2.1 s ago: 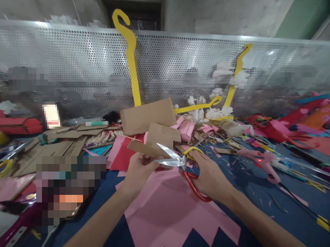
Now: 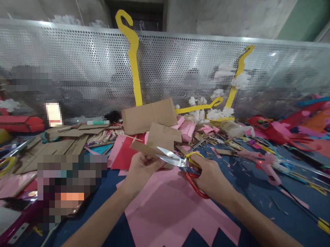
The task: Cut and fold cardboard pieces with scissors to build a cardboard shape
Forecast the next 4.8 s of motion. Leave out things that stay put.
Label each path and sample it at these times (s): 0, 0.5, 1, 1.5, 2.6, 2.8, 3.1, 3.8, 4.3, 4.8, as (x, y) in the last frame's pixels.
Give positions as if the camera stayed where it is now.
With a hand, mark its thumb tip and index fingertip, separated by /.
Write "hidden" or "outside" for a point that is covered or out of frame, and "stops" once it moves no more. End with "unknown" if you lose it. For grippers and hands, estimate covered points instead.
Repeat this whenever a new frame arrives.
left hand: (168, 159)/(166, 156) (166, 157)/(164, 153) (164, 157)/(164, 153) (166, 158)/(165, 154) (167, 159)/(165, 158) (168, 159)/(165, 158) (167, 159)/(166, 157) (166, 158)/(165, 159) (168, 162)/(168, 161) (167, 164)/(167, 162)
right hand: (184, 170)/(191, 169) (183, 168)/(191, 162) (186, 171)/(187, 159) (184, 173)/(186, 160) (184, 172)/(193, 169) (184, 173)/(194, 171) (186, 172)/(195, 171) (186, 170)/(193, 165) (184, 172)/(189, 162) (183, 171)/(192, 168)

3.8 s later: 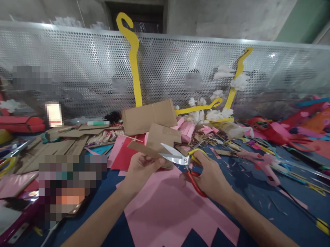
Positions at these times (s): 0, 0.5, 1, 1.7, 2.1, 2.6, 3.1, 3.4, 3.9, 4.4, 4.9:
scissors with red and yellow handles: (187, 163) (185, 165) (185, 167) (186, 165) (186, 163) (185, 164) (185, 166) (186, 164) (194, 156) (192, 159) (184, 164)
small brown cardboard piece: (150, 152) (150, 154) (150, 154) (152, 147) (154, 152) (155, 155) (155, 156) (163, 154) (162, 153) (158, 150) (155, 146)
left hand: (166, 159)/(165, 159) (167, 162)/(167, 161) (166, 164)/(167, 163) (163, 157)/(164, 154) (165, 158)/(166, 154) (168, 162)/(169, 158) (170, 166)/(173, 160) (168, 160)/(164, 147) (156, 158)/(160, 149) (153, 148)/(155, 144) (160, 154)/(157, 145)
right hand: (185, 170)/(193, 165) (184, 172)/(189, 162) (183, 172)/(192, 168) (182, 170)/(193, 170) (184, 170)/(189, 163) (184, 170)/(190, 164) (182, 172)/(191, 169) (180, 171)/(190, 170) (186, 158)/(189, 162) (184, 162)/(187, 163) (180, 171)/(181, 164)

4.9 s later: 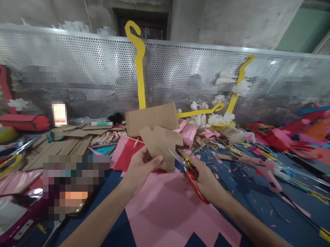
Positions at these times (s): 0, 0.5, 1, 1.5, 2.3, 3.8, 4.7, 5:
small brown cardboard piece: (158, 148) (151, 151) (151, 151) (151, 153) (152, 151) (155, 151) stops
left hand: (164, 156)/(160, 147) (166, 159)/(165, 159) (168, 161)/(165, 162) (167, 162)/(164, 161) (168, 160)/(167, 156) (166, 158)/(167, 155) (168, 160)/(169, 159) (168, 160)/(169, 160)
right hand: (182, 174)/(183, 167) (186, 176)/(188, 165) (186, 178)/(188, 166) (186, 177)/(190, 170) (182, 178)/(193, 177) stops

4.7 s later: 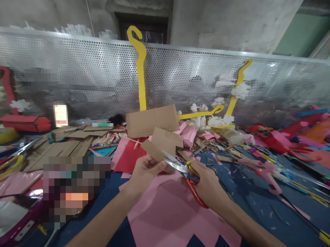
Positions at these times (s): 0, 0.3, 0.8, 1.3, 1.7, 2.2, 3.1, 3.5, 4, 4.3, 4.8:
small brown cardboard piece: (157, 154) (157, 153) (158, 155) (159, 157) (159, 156) (159, 156) (160, 157) (160, 157) (162, 159) (164, 162) (164, 162)
left hand: (169, 161)/(169, 161) (169, 162)/(170, 161) (172, 165)/(170, 165) stops

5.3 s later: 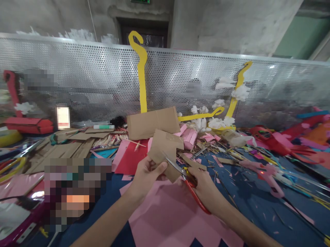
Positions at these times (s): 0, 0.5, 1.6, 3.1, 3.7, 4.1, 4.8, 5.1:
left hand: (169, 163)/(166, 158) (169, 162)/(166, 157) (170, 163)/(170, 158) (170, 163)/(169, 157) (172, 165)/(170, 161) stops
right hand: (186, 179)/(190, 184) (183, 179)/(191, 183) (186, 178)/(189, 175) (186, 178)/(188, 170) (183, 179)/(191, 176) (182, 179)/(190, 179) (179, 180)/(192, 182) (180, 178)/(192, 181)

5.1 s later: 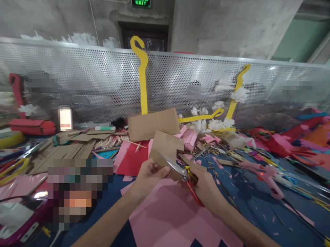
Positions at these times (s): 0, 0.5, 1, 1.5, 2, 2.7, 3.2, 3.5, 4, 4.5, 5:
scissors with red and yellow handles: (186, 174) (185, 173) (186, 174) (186, 175) (186, 175) (186, 175) (185, 175) (194, 172) stops
small brown cardboard piece: (166, 165) (163, 162) (164, 163) (165, 164) (167, 166) (169, 168) (170, 167) (169, 171) (163, 166) (162, 161) (162, 154)
left hand: (172, 168)/(171, 165) (171, 167)/(170, 162) (171, 168)/(170, 164) (172, 168)/(171, 163) (171, 166)/(169, 163) (170, 165)/(172, 165) (171, 164)/(172, 163) (167, 161)/(164, 154) (158, 156)/(159, 149) (161, 162)/(163, 150) (161, 155)/(153, 169)
right hand: (181, 179)/(192, 182) (183, 180)/(189, 177) (183, 179)/(191, 180) (182, 179)/(193, 182) (184, 180)/(192, 183) (183, 181)/(186, 181) (181, 180)/(185, 179) (184, 173)/(189, 172) stops

